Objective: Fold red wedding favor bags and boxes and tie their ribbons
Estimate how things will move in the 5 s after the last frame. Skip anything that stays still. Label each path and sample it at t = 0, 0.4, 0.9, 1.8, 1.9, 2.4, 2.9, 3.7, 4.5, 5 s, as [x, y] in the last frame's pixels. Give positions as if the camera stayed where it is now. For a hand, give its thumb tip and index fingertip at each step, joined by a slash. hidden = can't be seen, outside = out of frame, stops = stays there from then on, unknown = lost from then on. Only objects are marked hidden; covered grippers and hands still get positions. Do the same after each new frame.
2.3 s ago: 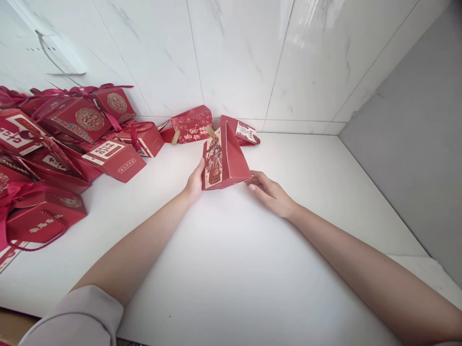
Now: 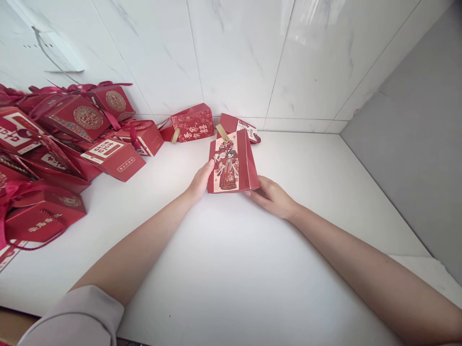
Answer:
left hand: [214, 158]/[226, 158] [214, 158]/[226, 157] [213, 157]/[227, 159] [220, 171]/[218, 166] [219, 171]/[218, 166] [216, 166]/[220, 168] [216, 166]/[220, 169] [216, 166]/[225, 163] stops
right hand: [247, 191]/[241, 184] [246, 192]/[240, 185] [246, 192]/[241, 180] [247, 191]/[250, 164] [248, 192]/[251, 162] [246, 197]/[251, 159] [246, 195]/[247, 165] stops

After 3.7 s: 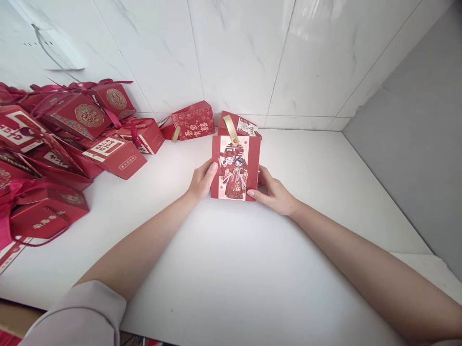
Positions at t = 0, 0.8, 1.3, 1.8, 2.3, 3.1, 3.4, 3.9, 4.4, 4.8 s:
red favor box with wedding couple picture and gold loop: [235, 168] [235, 168] [236, 168] [236, 168] [236, 167] [234, 167] [236, 165] [235, 171] [219, 159] [228, 173]
left hand: [216, 163]/[226, 161] [216, 162]/[226, 164] [216, 163]/[226, 164] [217, 162]/[227, 164] [216, 162]/[227, 166] [214, 160]/[225, 163] [217, 158]/[218, 147] [228, 187]/[226, 148] [198, 154]/[224, 154] [210, 151]/[240, 159]
right hand: [247, 192]/[248, 163] [247, 192]/[247, 163] [247, 192]/[247, 164] [247, 192]/[247, 164] [246, 191]/[247, 164] [248, 193]/[249, 161] [248, 193]/[257, 154] [248, 195]/[245, 165] [244, 201]/[247, 161] [244, 201]/[250, 158]

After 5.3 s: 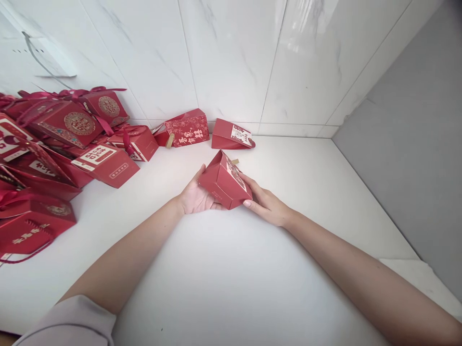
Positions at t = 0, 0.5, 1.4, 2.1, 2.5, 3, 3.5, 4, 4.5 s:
red favor box with wedding couple picture and gold loop: [225, 181] [226, 182] [225, 181] [225, 182] [226, 181] [226, 181] [232, 177] [241, 183] [241, 183]
left hand: [206, 161]/[233, 165] [207, 163]/[234, 170] [207, 163]/[232, 166] [207, 163]/[233, 167] [206, 163]/[233, 168] [210, 166]/[233, 172] [226, 183]/[222, 165] [234, 198]/[234, 177] [234, 197]/[233, 176]
right hand: [242, 203]/[237, 171] [239, 206]/[237, 173] [239, 206]/[237, 172] [240, 206]/[238, 172] [239, 206]/[238, 172] [239, 205]/[239, 171] [242, 202]/[246, 169] [242, 194]/[243, 176] [242, 194]/[243, 175]

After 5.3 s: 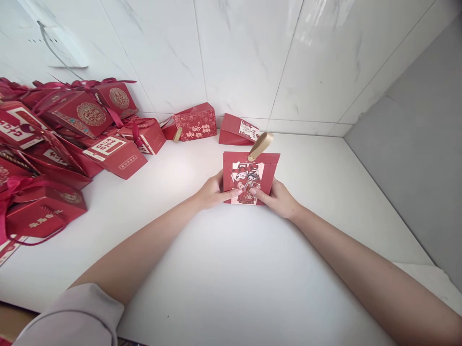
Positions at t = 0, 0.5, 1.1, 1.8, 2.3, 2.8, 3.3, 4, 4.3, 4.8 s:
left hand: [242, 194]/[240, 171] [242, 194]/[240, 171] [242, 194]/[240, 170] [226, 172]/[241, 174] stops

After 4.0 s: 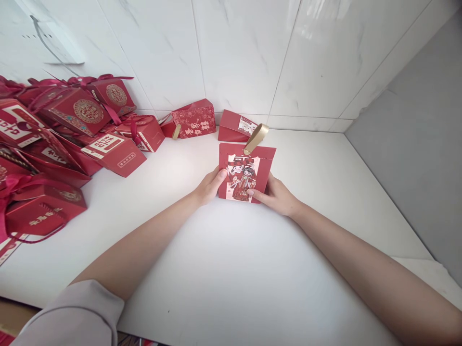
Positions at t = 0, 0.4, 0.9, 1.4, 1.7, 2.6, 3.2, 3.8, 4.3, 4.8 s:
red favor box with wedding couple picture and gold loop: [245, 173] [245, 173] [245, 173] [244, 173] [245, 173] [233, 170] [238, 176] [241, 173] [234, 164] [238, 166]
left hand: [225, 169]/[239, 168] [225, 169]/[239, 166] [225, 169]/[239, 166] [225, 169]/[239, 167] [225, 169]/[237, 164] [215, 153]/[221, 145] unknown
right hand: [246, 191]/[248, 172] [246, 191]/[248, 172] [246, 190]/[248, 171] [246, 190]/[247, 171] [246, 191]/[248, 171] [248, 197]/[261, 151] [247, 194]/[255, 158] [254, 193]/[249, 162] [250, 190]/[268, 149] [249, 189]/[255, 158]

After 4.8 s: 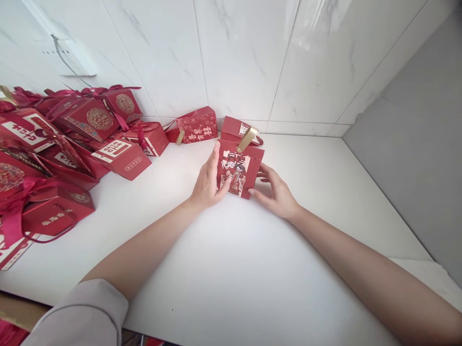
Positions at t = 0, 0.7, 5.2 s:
left hand: [231, 180]/[217, 148] [243, 179]/[238, 160] unknown
right hand: [250, 191]/[255, 162] [247, 206]/[241, 182] [236, 221]/[235, 222]

